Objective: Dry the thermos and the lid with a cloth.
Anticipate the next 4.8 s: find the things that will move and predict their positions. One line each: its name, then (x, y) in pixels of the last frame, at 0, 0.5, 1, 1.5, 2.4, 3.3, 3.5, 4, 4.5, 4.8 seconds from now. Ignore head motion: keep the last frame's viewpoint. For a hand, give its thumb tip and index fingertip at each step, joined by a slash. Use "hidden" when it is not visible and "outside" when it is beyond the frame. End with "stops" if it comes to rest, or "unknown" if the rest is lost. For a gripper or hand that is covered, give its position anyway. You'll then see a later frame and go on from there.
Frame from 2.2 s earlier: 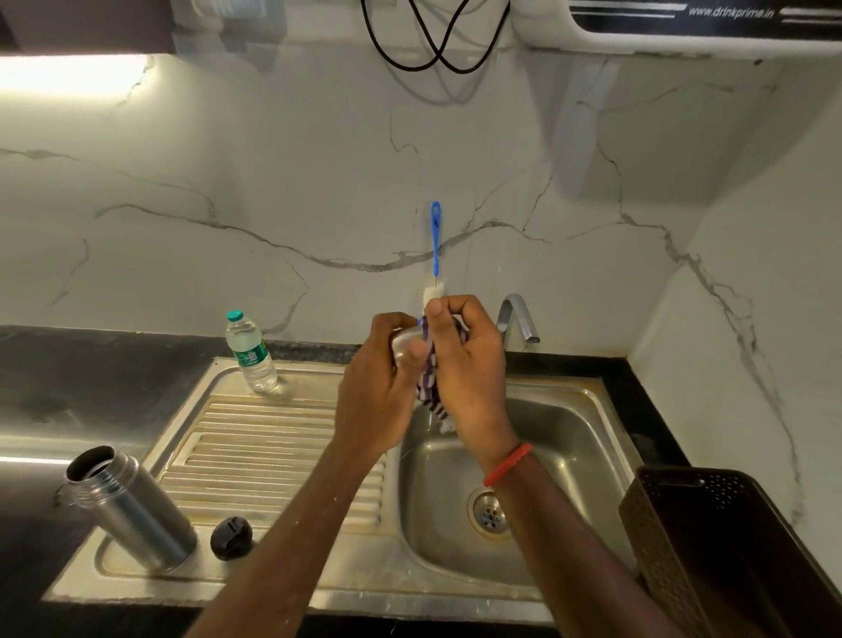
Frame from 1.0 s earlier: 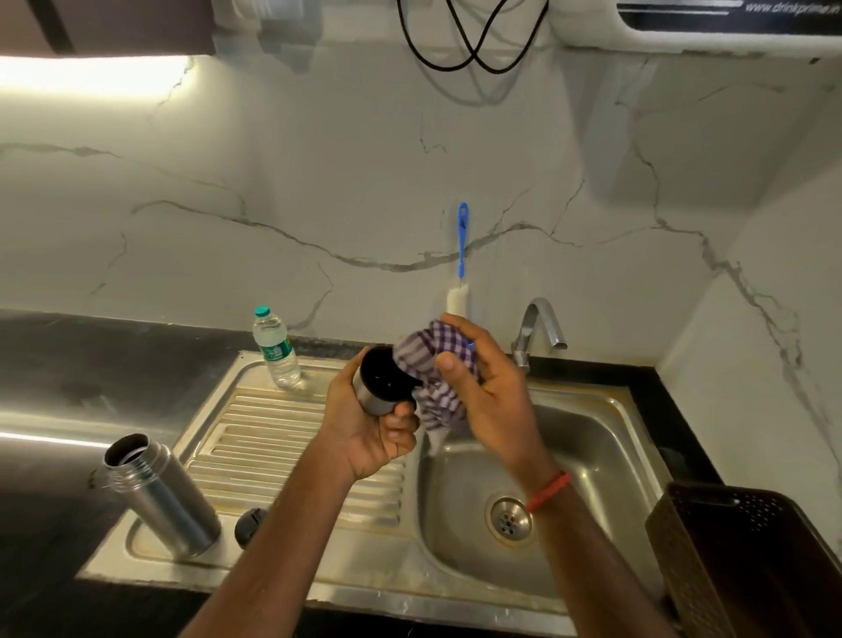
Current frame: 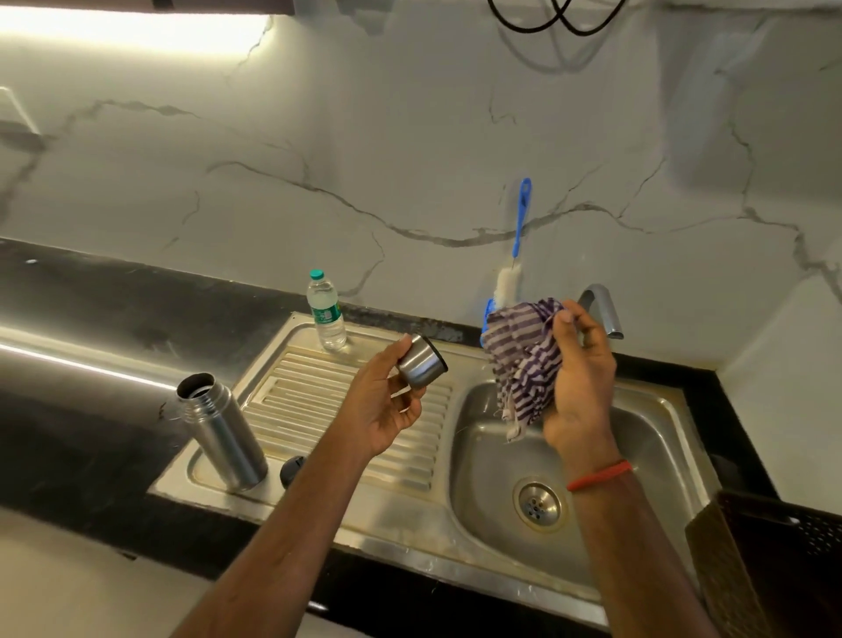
steel thermos cup lid: (421, 363) (378, 421) (360, 478) (357, 492) (344, 486) stops
purple checkered cloth: (524, 358) (499, 368) (485, 381) (475, 385) (481, 395) (486, 425) (486, 439) (519, 416) (541, 404) (573, 408)
left hand: (415, 343)/(419, 356) (390, 426)/(368, 400) (367, 499)/(361, 453) (361, 509)/(360, 465) (449, 365)/(465, 363) (486, 389)/(490, 402) (491, 392)/(501, 412) (490, 389)/(504, 398) (542, 411)/(537, 382) (572, 416)/(562, 376)
right hand: (556, 315)/(557, 307) (497, 353)/(515, 324) (488, 364)/(495, 334) (482, 375)/(482, 340) (499, 367)/(505, 351) (489, 392)/(487, 413) (497, 396)/(494, 412) (547, 387)/(538, 381) (540, 426)/(551, 370) (605, 405)/(589, 378)

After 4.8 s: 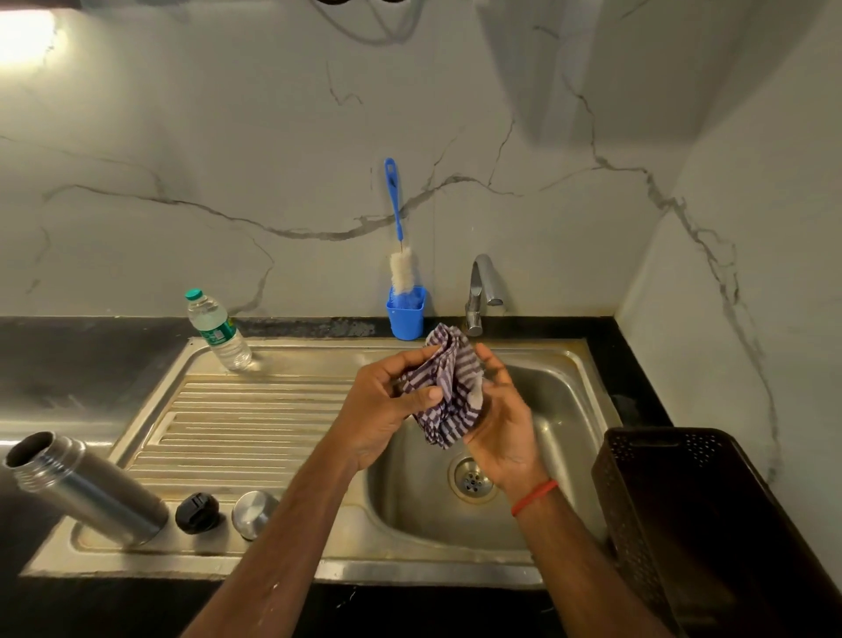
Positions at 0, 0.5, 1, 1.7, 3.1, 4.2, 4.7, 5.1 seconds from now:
purple checkered cloth: (446, 385) (448, 393) (467, 392) (471, 353) (471, 370) (732, 413) (674, 499) (659, 484)
left hand: (439, 395)/(433, 355) (387, 385)/(398, 358) (425, 424)/(440, 400) (394, 318)/(410, 308) (420, 318)/(417, 339) (644, 385)/(652, 398) (623, 400)/(607, 387) (526, 385)/(508, 352)
right hand: (473, 376)/(464, 351) (491, 359)/(485, 343) (506, 320)/(499, 308) (526, 363)/(531, 334) (538, 353)/(530, 348) (718, 426)/(736, 393) (650, 444)/(664, 435) (521, 387)/(537, 351)

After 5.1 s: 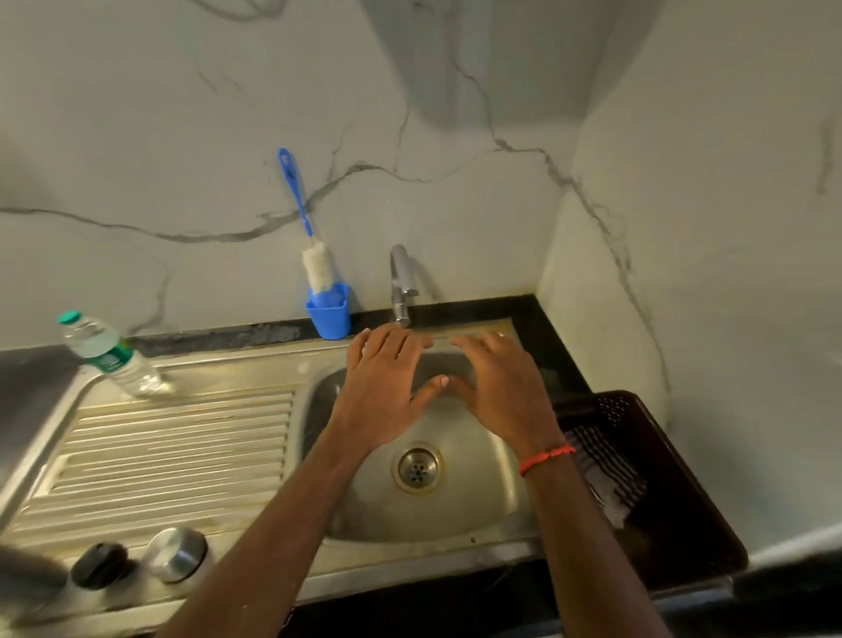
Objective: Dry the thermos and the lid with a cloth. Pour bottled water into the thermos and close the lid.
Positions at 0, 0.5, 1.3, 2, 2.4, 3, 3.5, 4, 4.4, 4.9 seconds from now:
clear plastic water bottle: (113, 357) (113, 357) (113, 357) (128, 343) (133, 350) (211, 368) (260, 380) (262, 405) (285, 416) (293, 414)
teal bottle cap: (68, 317) (68, 317) (68, 317) (93, 321) (97, 297) (128, 303) (187, 323) (190, 359) (191, 416) (240, 543)
left hand: (441, 375)/(423, 343) (284, 379)/(251, 350) (69, 320)/(46, 317) (95, 323)/(88, 313) (104, 293)/(99, 281) (160, 310)/(161, 297) (220, 319)/(203, 322) (216, 335)/(183, 371) (221, 421)/(199, 413) (243, 544)/(252, 513)
right hand: (437, 377)/(451, 338) (282, 401)/(290, 339) (92, 372)/(102, 322) (98, 358)/(109, 324) (101, 354)/(128, 317) (151, 378)/(169, 335) (198, 394)/(217, 344) (194, 426)/(222, 374) (222, 427)/(250, 378) (235, 423)/(262, 379)

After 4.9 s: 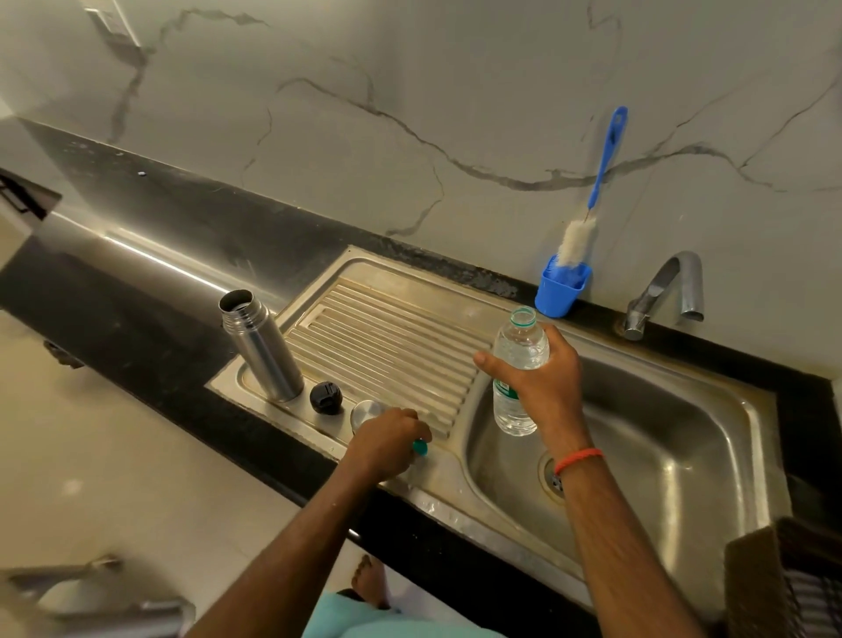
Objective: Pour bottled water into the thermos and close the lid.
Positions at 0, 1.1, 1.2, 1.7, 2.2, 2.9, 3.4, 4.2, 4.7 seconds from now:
clear plastic water bottle: (518, 375) (431, 342) (422, 335) (416, 331) (521, 349) (745, 413) (733, 398) (735, 400) (743, 400)
steel thermos: (262, 347) (262, 347) (262, 347) (279, 330) (373, 289) (558, 396) (557, 404) (544, 414) (543, 416)
left hand: (419, 448)/(433, 429) (286, 310)/(210, 282) (282, 318)/(206, 292) (294, 305)/(256, 294) (398, 281)/(366, 243) (611, 415)/(593, 352) (604, 421)/(592, 359) (582, 432)/(575, 377) (581, 432)/(573, 380)
right hand: (479, 359)/(511, 331) (389, 335)/(424, 297) (380, 329)/(422, 283) (387, 325)/(441, 277) (477, 337)/(544, 288) (666, 396)/(714, 346) (651, 397)/(669, 327) (658, 396)/(668, 330) (663, 398)/(673, 334)

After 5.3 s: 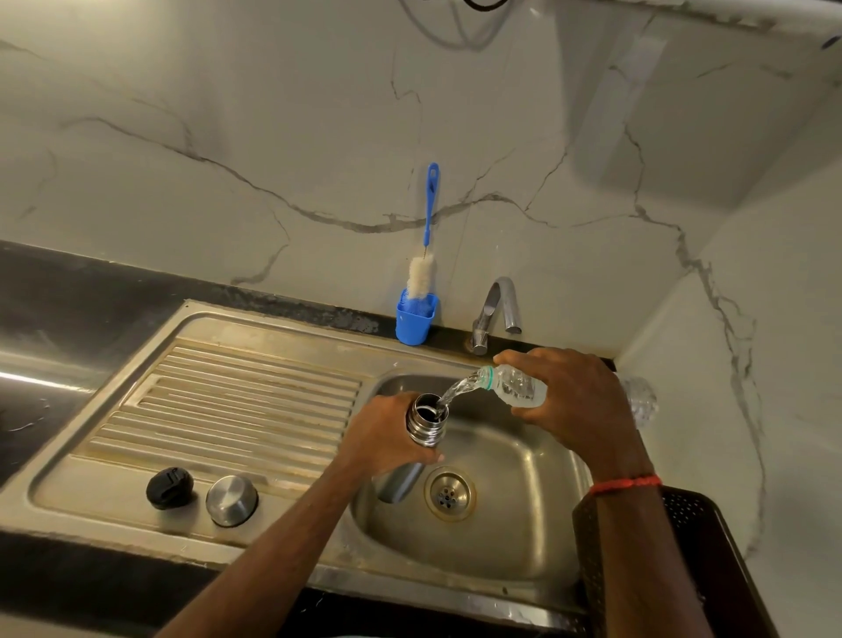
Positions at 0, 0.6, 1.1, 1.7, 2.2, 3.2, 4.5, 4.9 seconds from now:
clear plastic water bottle: (553, 392) (552, 385) (551, 380) (553, 372) (565, 367) (567, 348) (509, 343) (489, 347)
steel thermos: (414, 447) (414, 446) (413, 446) (412, 449) (413, 453) (413, 450) (413, 460) (411, 464)
right hand: (504, 407)/(499, 353) (505, 401)/(500, 350) (505, 397)/(501, 349) (507, 388)/(503, 347) (512, 382)/(506, 342) (524, 374)/(503, 335) (476, 390)/(446, 379) (443, 398)/(425, 384)

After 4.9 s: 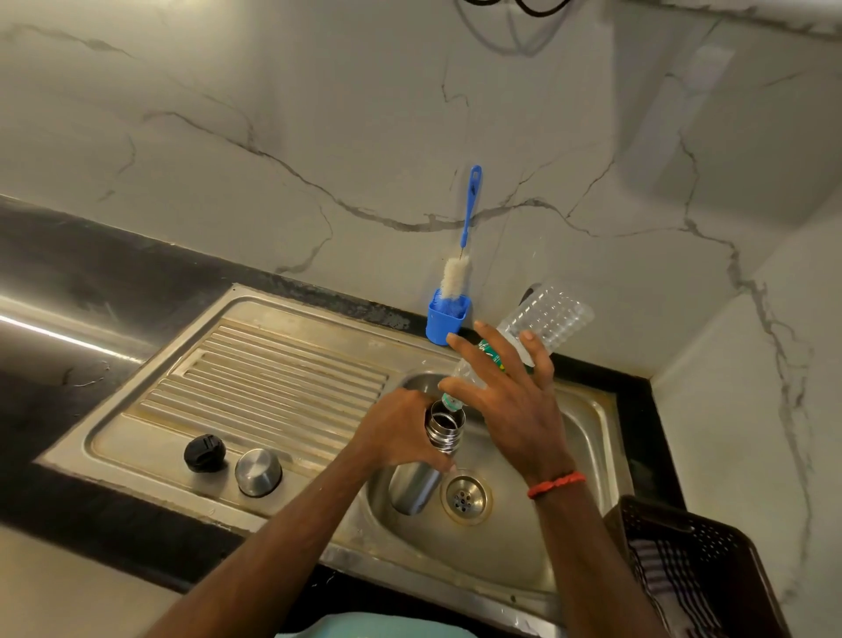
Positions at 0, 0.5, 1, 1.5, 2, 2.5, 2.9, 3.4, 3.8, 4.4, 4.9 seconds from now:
clear plastic water bottle: (516, 345) (525, 370) (469, 423) (349, 472) (270, 464) (247, 455) stops
steel thermos: (429, 456) (428, 442) (385, 416) (301, 389) (190, 373) (122, 350) (92, 369) (82, 397) (97, 403) stops
black thermos stopper: (204, 454) (204, 454) (204, 454) (204, 454) (204, 454) (204, 454) (204, 454) (200, 441) (130, 327) (100, 356) (100, 359)
left hand: (463, 465)/(455, 414) (456, 446)/(447, 405) (414, 411)/(388, 365) (327, 379)/(305, 337) (210, 367)/(217, 323) (133, 337)/(155, 297) (107, 363)/(120, 321) (107, 393)/(116, 346) (127, 400)/(132, 355) (123, 397)/(124, 359) (120, 396)/(125, 360)
right hand: (466, 394)/(450, 378) (482, 394)/(475, 327) (442, 420)/(460, 364) (339, 489)/(355, 438) (278, 485)/(319, 431) (333, 431)/(374, 383) (171, 406)/(195, 377) (196, 459)/(186, 421) (120, 361)/(108, 306) (78, 369)/(68, 349) (60, 368)/(97, 336)

